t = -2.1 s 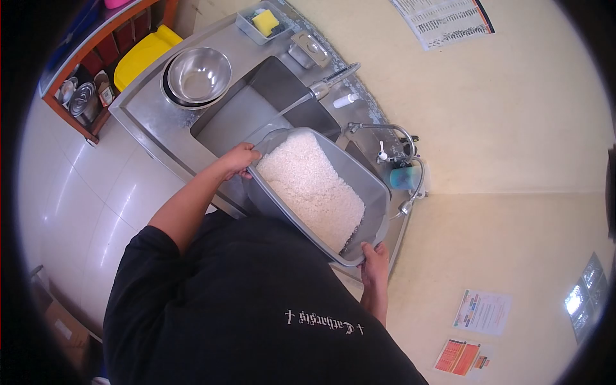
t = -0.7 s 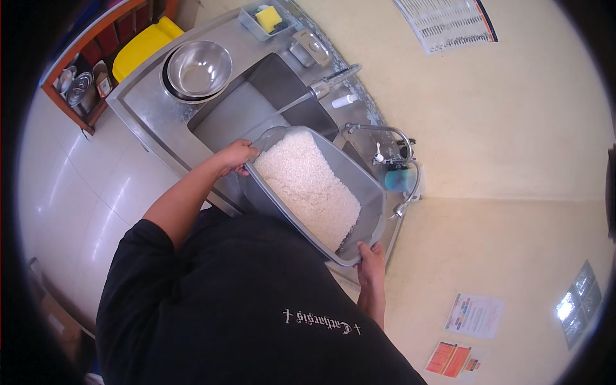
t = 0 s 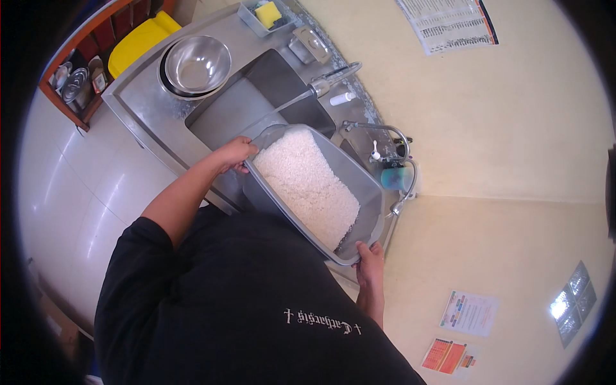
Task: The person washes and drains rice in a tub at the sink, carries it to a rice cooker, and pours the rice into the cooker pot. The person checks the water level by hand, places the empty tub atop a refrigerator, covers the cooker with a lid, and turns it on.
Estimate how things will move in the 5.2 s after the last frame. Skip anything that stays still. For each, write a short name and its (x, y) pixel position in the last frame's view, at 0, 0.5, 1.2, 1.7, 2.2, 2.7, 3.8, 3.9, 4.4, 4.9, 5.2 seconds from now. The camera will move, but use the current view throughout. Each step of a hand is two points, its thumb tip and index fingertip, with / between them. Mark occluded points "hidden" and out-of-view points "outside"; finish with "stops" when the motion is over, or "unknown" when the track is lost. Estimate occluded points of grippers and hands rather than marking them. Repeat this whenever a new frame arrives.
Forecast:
gray plastic tub of rice: (314, 193) (318, 194) (326, 204) (321, 202) (322, 198) (323, 199) (317, 198) (318, 197) (319, 193) (320, 188) (319, 187)
chrome tap lever: hidden hidden (321, 85) (321, 85) (321, 85) (321, 85) (324, 83) (327, 83) (332, 77) stops
left hand: (258, 150)/(257, 149) (261, 153)/(262, 150) (275, 212)/(270, 200) (288, 181)/(287, 159) (285, 181)/(281, 158) (281, 181)/(275, 160) (323, 94)/(318, 102) (327, 93)/(323, 101) (305, 112)/(301, 114) (257, 144)/(254, 142) (254, 143)/(251, 141)
right hand: (359, 243)/(359, 238) (359, 245)/(360, 242) (351, 248)/(352, 249) (383, 162)/(385, 162) (371, 139)/(378, 140) (373, 153)/(376, 152) (345, 171)/(361, 174) stops

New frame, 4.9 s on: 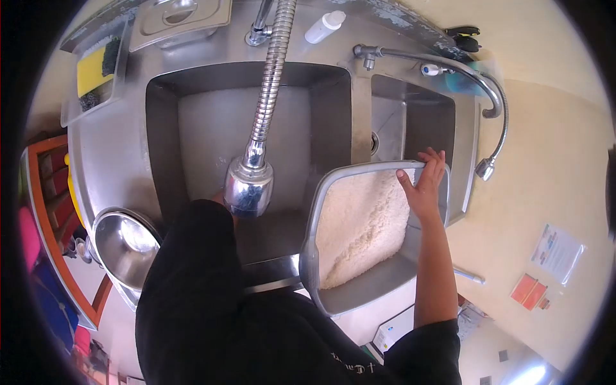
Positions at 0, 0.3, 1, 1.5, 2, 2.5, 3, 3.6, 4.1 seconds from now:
small round metal sink plug: hidden hidden hidden (251, 148) (250, 151) (254, 156) (252, 158) (274, 193) (272, 203)
left hand: (262, 159)/(257, 158) (258, 163)/(254, 160) (248, 165)/(245, 159) (257, 168)/(250, 153) (251, 168)/(249, 164) (252, 167)/(251, 164) (242, 161)/(244, 162) (278, 200)/(274, 198) (264, 187)/(264, 186)

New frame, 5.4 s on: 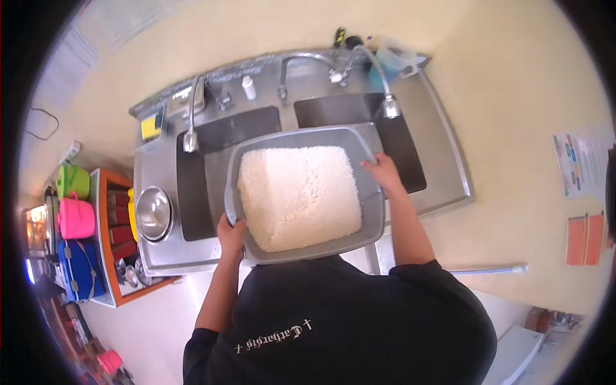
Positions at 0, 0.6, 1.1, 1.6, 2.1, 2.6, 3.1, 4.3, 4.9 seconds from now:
gray plastic tub of rice: (304, 195) (266, 268) (211, 352) (153, 366) outside (126, 383) outside hidden hidden
left hand: (245, 220)/(241, 212) (217, 308)/(213, 300) (204, 378)/(199, 373) outside outside outside outside outside unknown
right hand: (362, 164)/(371, 159) (320, 229)/(326, 221) (211, 328)/(213, 318) (131, 339)/(130, 334) (123, 361)/(123, 359) (108, 362)/(108, 361) outside/(115, 384) unknown

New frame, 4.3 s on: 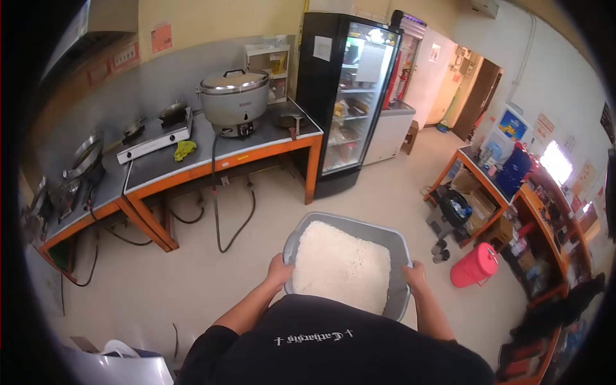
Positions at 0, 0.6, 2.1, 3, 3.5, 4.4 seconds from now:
gray plastic tub of rice: (346, 268) (315, 169) (295, 130) (295, 123) (294, 126) (295, 118)
left hand: (295, 266)/(293, 261) (276, 178)/(275, 176) (267, 135)/(265, 133) (267, 127)/(265, 128) (266, 110)/(260, 107) (237, 66)/(233, 66)
right hand: (403, 269)/(405, 269) (356, 159)/(356, 160) (326, 124)/(327, 124) (325, 122)/(325, 123) (324, 118)/(325, 119) (323, 118)/(333, 118)

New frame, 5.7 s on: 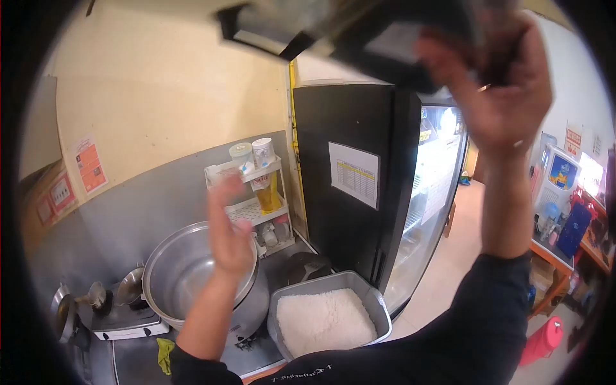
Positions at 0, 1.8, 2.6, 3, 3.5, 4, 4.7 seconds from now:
gray plastic tub of rice: (329, 319) (324, 318) (326, 317) (324, 318) (312, 323) (323, 319) (325, 320)
round steel rice cooker lid with black handle: (375, 34) (234, 117) (239, 192) (257, 210) (254, 233) (263, 229) (263, 229)
left hand: (248, 224)/(241, 188) (299, 350)/(295, 342) (300, 350)/(297, 342) (298, 348)/(296, 340) (299, 348)/(299, 342) (283, 347)/(273, 338) (284, 346)/(275, 337)
right hand: (425, 66)/(463, 35) (274, 55)/(299, 30) (264, 177)/(265, 165) (273, 198)/(272, 189) (257, 217)/(263, 205) (346, 295)/(349, 283) (366, 305)/(376, 298)

